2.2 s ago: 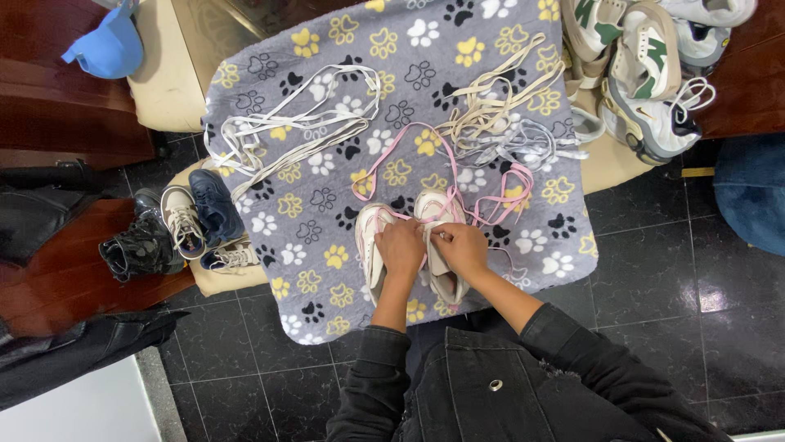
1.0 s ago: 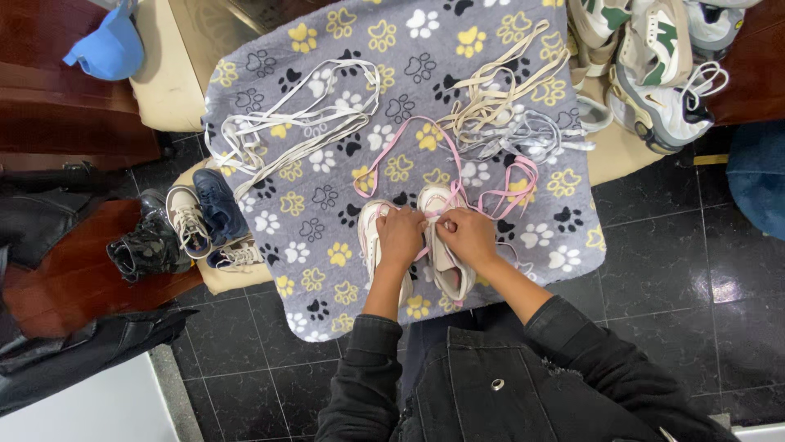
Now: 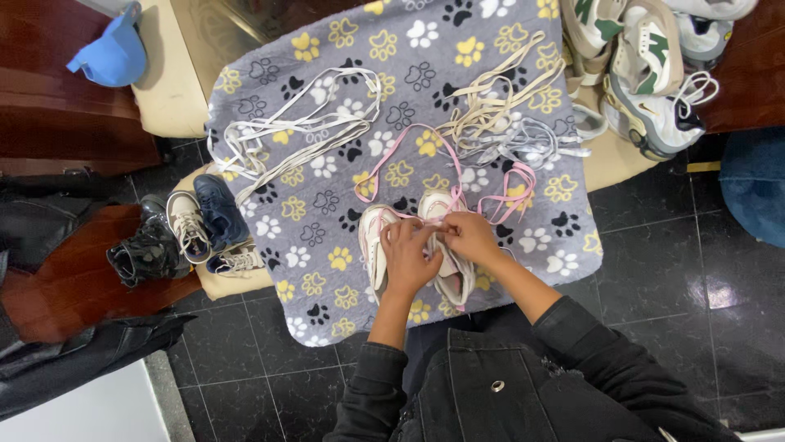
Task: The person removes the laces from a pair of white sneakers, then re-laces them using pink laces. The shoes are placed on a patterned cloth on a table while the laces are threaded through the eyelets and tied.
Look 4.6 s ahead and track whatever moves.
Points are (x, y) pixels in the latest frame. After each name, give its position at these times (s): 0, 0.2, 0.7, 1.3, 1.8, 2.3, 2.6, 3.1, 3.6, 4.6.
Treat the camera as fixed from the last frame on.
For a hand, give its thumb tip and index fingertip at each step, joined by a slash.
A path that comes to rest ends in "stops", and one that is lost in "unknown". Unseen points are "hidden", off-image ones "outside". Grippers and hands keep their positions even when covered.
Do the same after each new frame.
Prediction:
pink shoelace: (437, 217) (434, 216) (433, 215) (420, 224) (437, 229) (439, 241) (438, 243) (398, 178) (462, 226) (485, 219)
left hand: (440, 250)/(436, 231) (438, 243)/(433, 224) (440, 230)/(436, 227) (386, 218)/(400, 221) (439, 244)/(428, 250) (435, 239)/(427, 249) (438, 245)/(428, 248) (337, 209)/(332, 210) (446, 230)/(450, 220) (468, 238)/(472, 243)
right hand: (443, 237)/(448, 232) (444, 234)/(451, 232) (443, 243)/(438, 215) (433, 236)/(430, 220) (446, 234)/(440, 230) (454, 265)/(453, 259) (452, 257)/(454, 248) (461, 211)/(455, 199) (466, 247)/(476, 238) (518, 165)/(508, 173)

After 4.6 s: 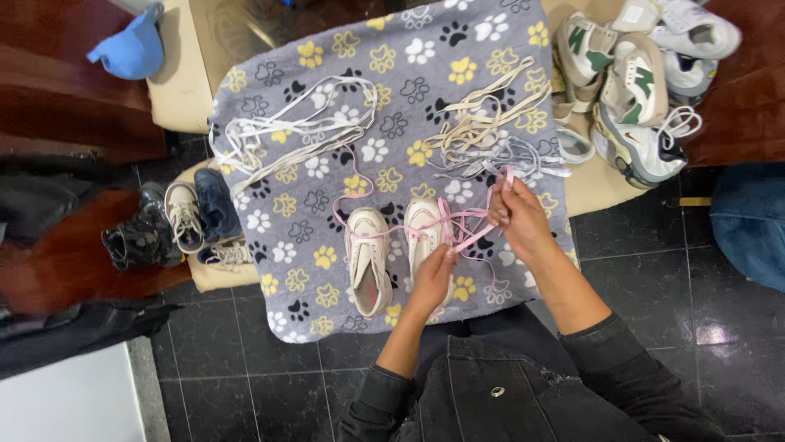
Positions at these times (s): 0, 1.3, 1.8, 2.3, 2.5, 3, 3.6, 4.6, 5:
pink shoelace: (469, 233) (428, 231) (429, 232) (427, 228) (409, 232) (394, 259) (428, 234) (413, 252) (431, 258)
white sneaker with pink trim: (426, 249) (429, 254) (428, 255) (428, 256) (426, 256) (423, 258) (423, 262) stops
left hand: (452, 250)/(456, 256) (431, 248)/(426, 240) (431, 248)/(428, 243) (429, 252)/(426, 247) (402, 248)/(404, 241) (331, 275)/(337, 276) (441, 274)/(416, 233) (426, 266)/(424, 258) (408, 245)/(403, 220)
right hand: (503, 184)/(493, 191) (440, 238)/(444, 235) (431, 250)/(430, 228) (427, 262)/(431, 224) (426, 261)/(431, 223) (422, 251)/(435, 214) (430, 246)/(433, 235) (411, 292)/(416, 288) (435, 282)/(442, 280)

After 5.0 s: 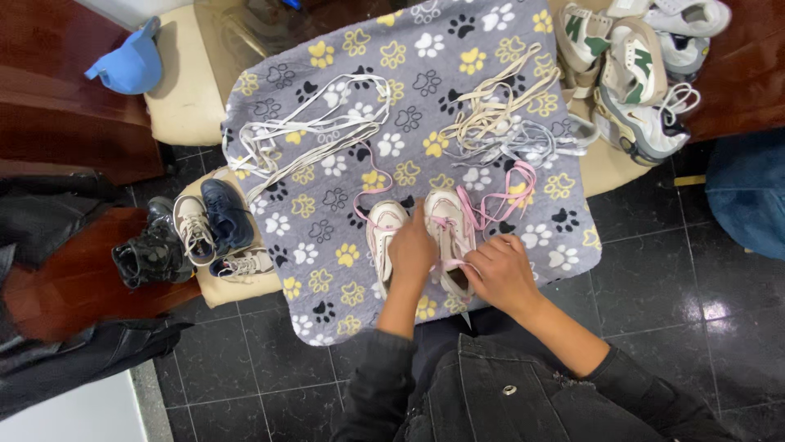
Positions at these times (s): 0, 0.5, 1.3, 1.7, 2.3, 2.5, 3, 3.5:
pink shoelace: (453, 246) (453, 257) (434, 212) (425, 188) (424, 198) (425, 164) (447, 157) (464, 170)
left hand: (426, 237)/(418, 212) (485, 288)/(479, 290) (407, 168)/(426, 188) (358, 116)/(379, 136) (368, 94)/(363, 74) (381, 88)/(378, 42) (429, 60)/(426, 30) (472, 58)/(459, 42)
right hand: (463, 267)/(469, 264) (467, 277)/(472, 257) (442, 228)/(449, 190) (453, 191)/(447, 197) (450, 91)/(439, 112) (427, 78)/(419, 74) (451, 50)/(448, 32) (467, 82)/(454, 63)

